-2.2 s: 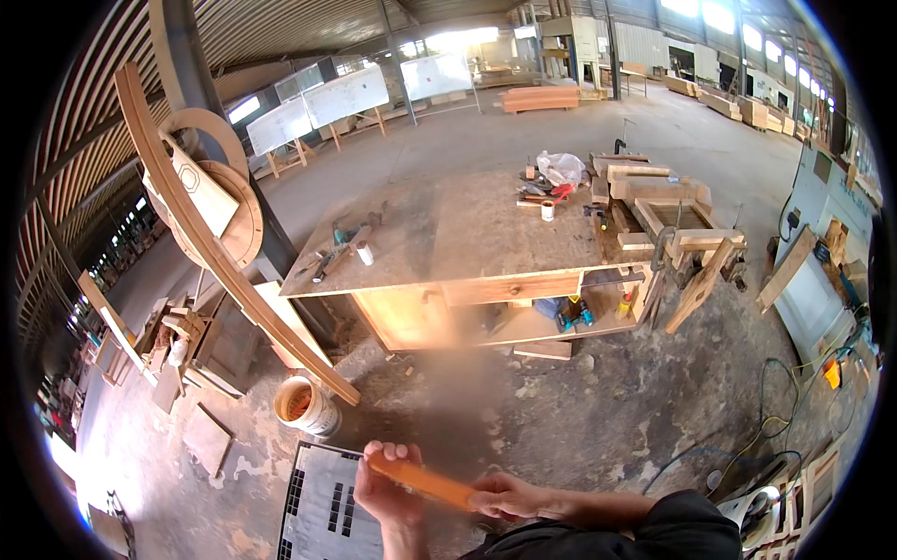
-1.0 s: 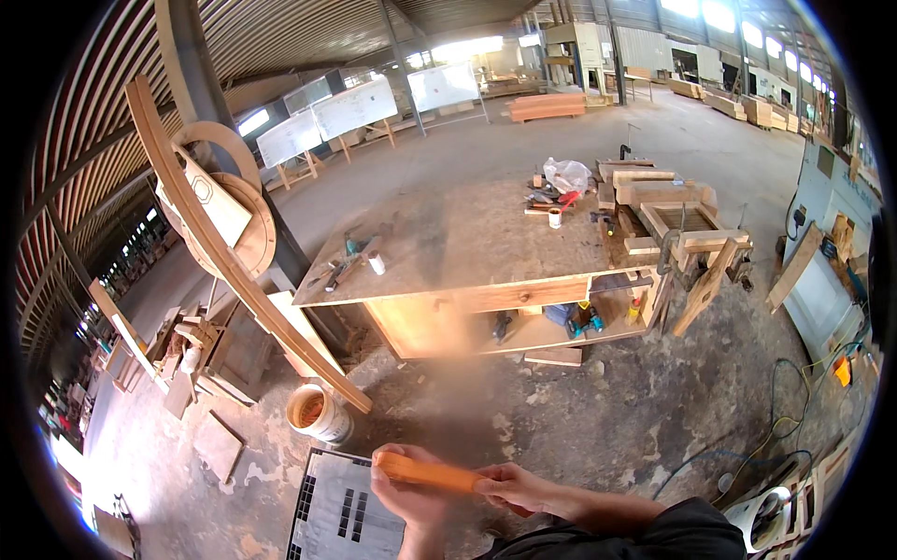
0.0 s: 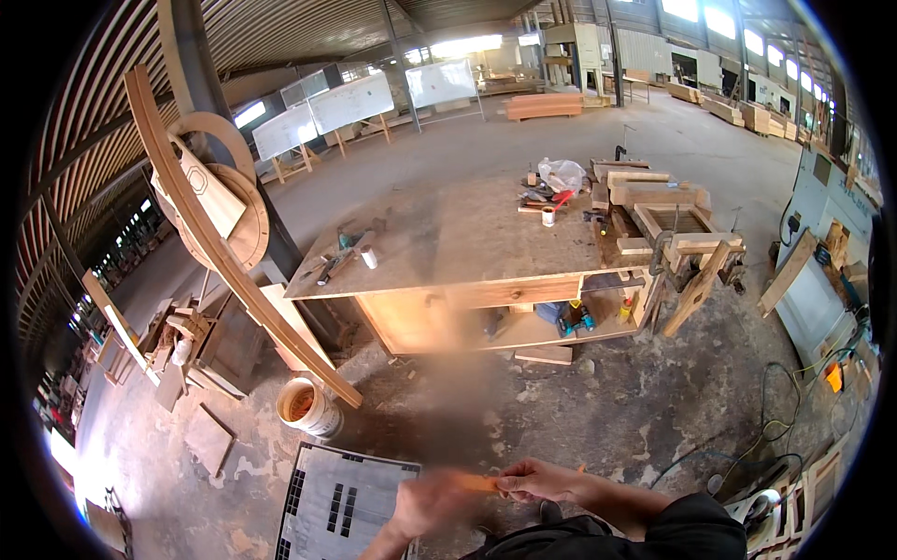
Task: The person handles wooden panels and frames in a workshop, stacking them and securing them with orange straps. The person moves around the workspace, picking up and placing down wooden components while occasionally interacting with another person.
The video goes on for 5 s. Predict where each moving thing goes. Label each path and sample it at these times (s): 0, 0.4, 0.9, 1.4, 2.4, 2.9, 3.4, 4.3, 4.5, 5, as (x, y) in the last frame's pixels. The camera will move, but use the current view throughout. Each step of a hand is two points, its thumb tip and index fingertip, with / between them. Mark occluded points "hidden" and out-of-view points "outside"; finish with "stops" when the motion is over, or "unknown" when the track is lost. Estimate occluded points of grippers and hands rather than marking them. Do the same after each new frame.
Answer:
orange strap: (469, 483) (444, 472) (426, 472) (485, 495) (498, 447) (516, 453) (455, 382) (358, 371) (360, 369) (332, 386)
left hand: (464, 491)/(463, 476) (412, 474)/(430, 454) (366, 451)/(386, 437) (496, 499)/(491, 478) (483, 447)/(475, 432) (537, 459)/(531, 449) (445, 373)/(451, 378) (344, 361)/(346, 363) (338, 367)/(342, 368) (342, 379)/(352, 382)
right hand: (495, 484)/(489, 494) (472, 489)/(462, 493) (482, 485)/(485, 496) (484, 481)/(477, 489) (532, 454)/(529, 465) (532, 452)/(537, 464) (486, 388)/(489, 402) (404, 356)/(410, 366) (393, 352)/(395, 364) (365, 376)/(366, 373)

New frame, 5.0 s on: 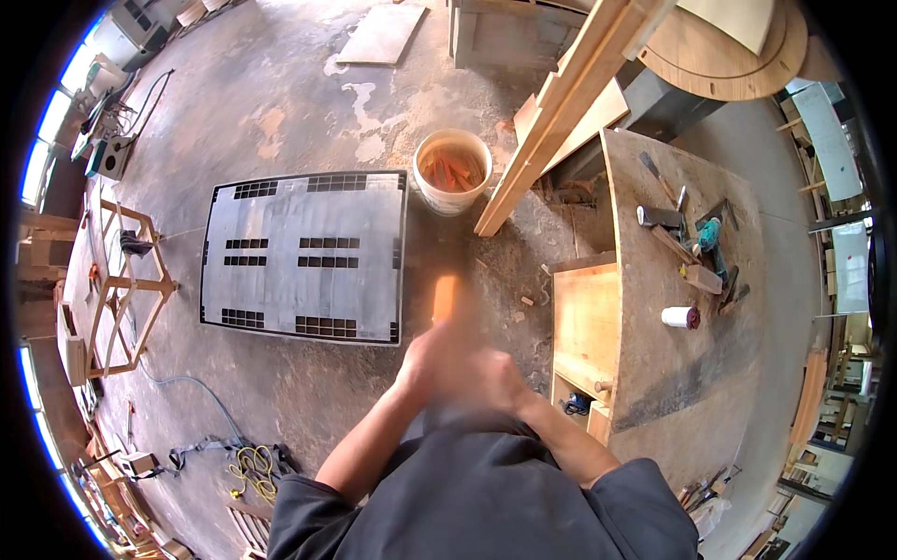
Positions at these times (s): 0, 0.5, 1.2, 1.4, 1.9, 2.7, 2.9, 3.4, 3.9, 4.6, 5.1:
orange strap: (446, 301) (380, 246) (449, 192) (448, 187) hidden hidden hidden hidden hidden hidden hidden
left hand: (454, 330)/(462, 331) (390, 260)/(399, 258) (412, 345)/(414, 350) (419, 382)/(422, 385) (453, 352)/(452, 355) (442, 460)/(444, 458) (425, 454)/(428, 451) (341, 464)/(345, 460) (294, 452)/(297, 451) (228, 455)/(228, 455) (174, 424)/(179, 423)
right hand: (463, 375)/(472, 368) (412, 299)/(405, 280) (445, 198)/(456, 202) (435, 195)/(443, 196) (459, 187)/(458, 192) (423, 271)/(423, 276) (390, 287)/(389, 290) (269, 306)/(271, 307) (166, 342)/(173, 340) (81, 297)/(88, 290) (76, 316)/(82, 316)

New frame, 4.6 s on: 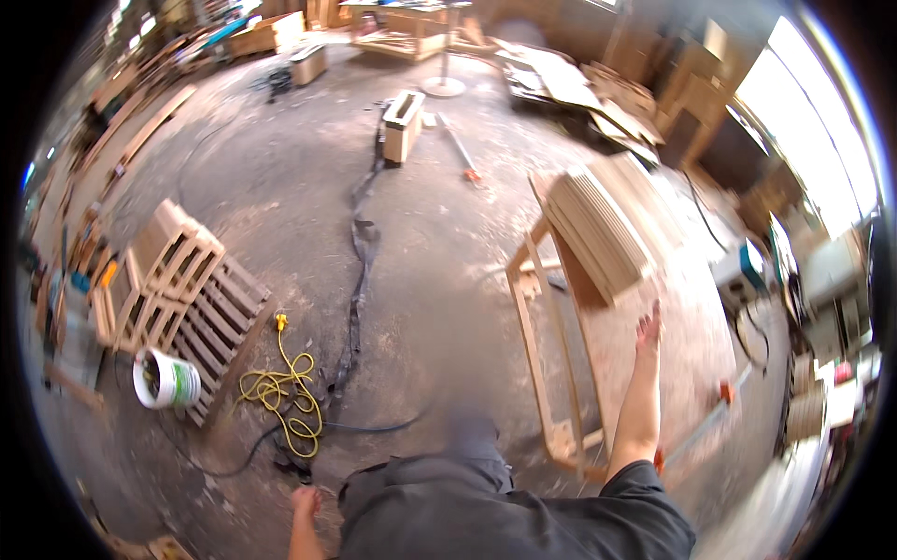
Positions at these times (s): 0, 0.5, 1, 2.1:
stack of wooden panels: (611, 227) (609, 232) (594, 153) (212, 234)
left hand: (315, 487)/(315, 488) (379, 447)/(378, 450) (391, 337)/(387, 338) (237, 265)/(233, 266)
right hand: (655, 305)/(651, 307) (641, 259)/(631, 258) (566, 175)/(559, 175) (237, 158)/(230, 169)

